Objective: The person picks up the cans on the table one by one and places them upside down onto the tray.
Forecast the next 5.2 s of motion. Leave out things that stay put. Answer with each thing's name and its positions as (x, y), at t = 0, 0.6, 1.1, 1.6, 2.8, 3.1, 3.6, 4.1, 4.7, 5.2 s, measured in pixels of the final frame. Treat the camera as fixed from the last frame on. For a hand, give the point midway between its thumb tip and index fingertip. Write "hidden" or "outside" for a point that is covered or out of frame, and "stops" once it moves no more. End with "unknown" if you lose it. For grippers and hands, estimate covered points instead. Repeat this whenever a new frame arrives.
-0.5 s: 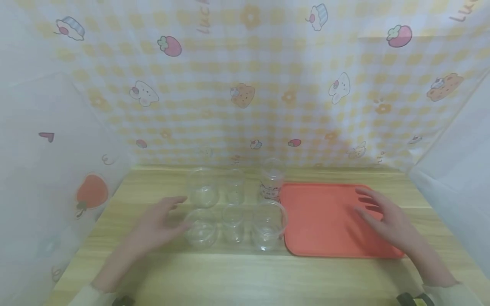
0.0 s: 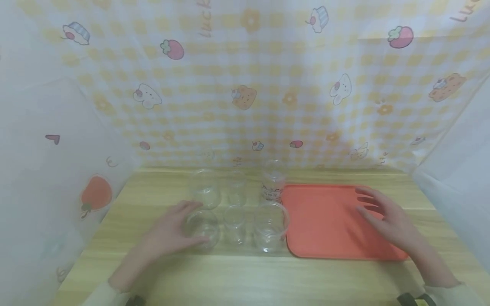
short wide clear plastic can: (204, 229) (204, 229) (204, 228) (203, 228) (192, 226) (188, 225) (183, 223) (182, 215) (187, 206) (191, 201)
left hand: (202, 222) (204, 225) (204, 225) (203, 224) (189, 221) (183, 220) (179, 218) (175, 212) (176, 204) (176, 200)

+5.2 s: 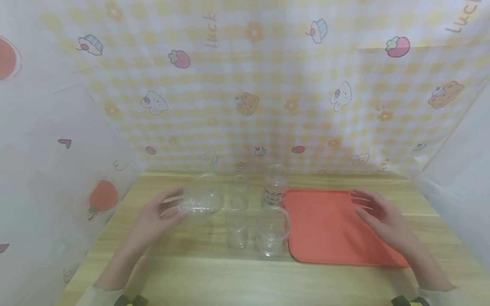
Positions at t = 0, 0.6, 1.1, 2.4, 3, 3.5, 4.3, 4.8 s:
short wide clear plastic can: (195, 203) (201, 199) (204, 196) (211, 193) (215, 191) (221, 190) (228, 187) (231, 185)
left hand: (180, 203) (184, 200) (186, 195) (197, 190) (202, 187) (207, 186) (214, 183) (217, 183)
right hand: (354, 202) (355, 203) (354, 201) (350, 198) (344, 195) (339, 192) (329, 188) (321, 187)

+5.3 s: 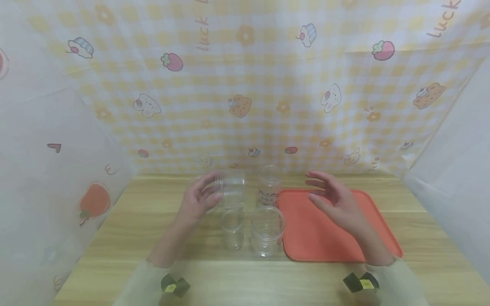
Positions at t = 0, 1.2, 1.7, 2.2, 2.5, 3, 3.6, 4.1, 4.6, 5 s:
short wide clear plastic can: (230, 187) (234, 188) (237, 188) (239, 187) (240, 186) (241, 186) (246, 187) (252, 187) (255, 188) (257, 188)
left hand: (218, 184) (222, 185) (224, 185) (226, 184) (227, 183) (228, 183) (233, 184) (238, 185) stops
right hand: (309, 187) (296, 188) (292, 188) (288, 189) (286, 189) (283, 189) (278, 190) (274, 192) (268, 193) (266, 193)

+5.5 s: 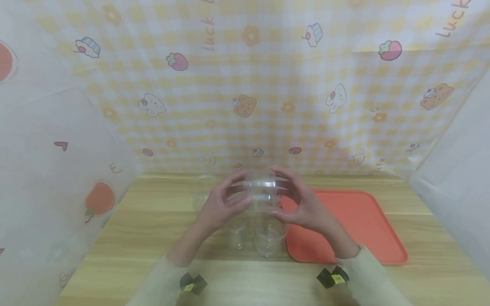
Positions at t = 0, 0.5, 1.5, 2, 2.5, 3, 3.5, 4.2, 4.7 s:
short wide clear plastic can: (261, 189) (266, 189) (279, 188) (287, 187) (299, 188) (310, 189) (319, 190) (335, 190) (348, 197)
left hand: (247, 188) (245, 197) (241, 222) stops
right hand: (270, 194) (274, 194) (288, 192) (296, 191) (308, 192) (318, 192) (328, 192) (344, 191) (353, 197)

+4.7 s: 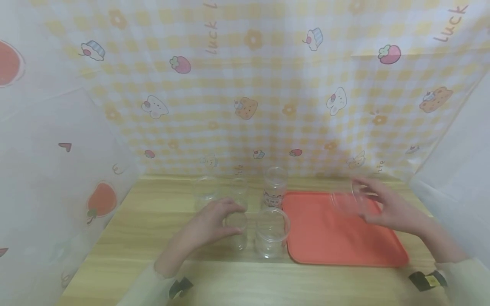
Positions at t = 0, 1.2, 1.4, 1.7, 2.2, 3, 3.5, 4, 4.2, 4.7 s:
short wide clear plastic can: (348, 198) (364, 207) stops
tall slim clear plastic can: (237, 230) (237, 230) (237, 230) (237, 230) (237, 230) (237, 230) (237, 230) (236, 230) (235, 229) (230, 223)
left hand: (240, 222) (241, 223) (241, 223) (241, 223) (241, 223) (240, 223) (241, 222) (241, 222) (238, 220) (231, 213)
right hand: (354, 198) (362, 206) (360, 207) (359, 208) (362, 205) (361, 199) (361, 198) (363, 202) stops

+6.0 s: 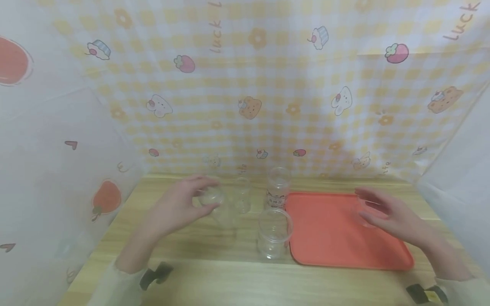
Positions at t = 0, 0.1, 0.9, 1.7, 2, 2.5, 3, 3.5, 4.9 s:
tall slim clear plastic can: (218, 207) (217, 205) (214, 192) (219, 185) (223, 184) (229, 183) (233, 183) (239, 182) (248, 183)
left hand: (216, 196) (213, 194) (195, 181) (199, 178) (200, 176) (205, 176) (209, 176) (217, 178) (225, 179)
right hand: (356, 203) (356, 202) (353, 195) (346, 188) (344, 187) (336, 184) (329, 183) (325, 184) (317, 184)

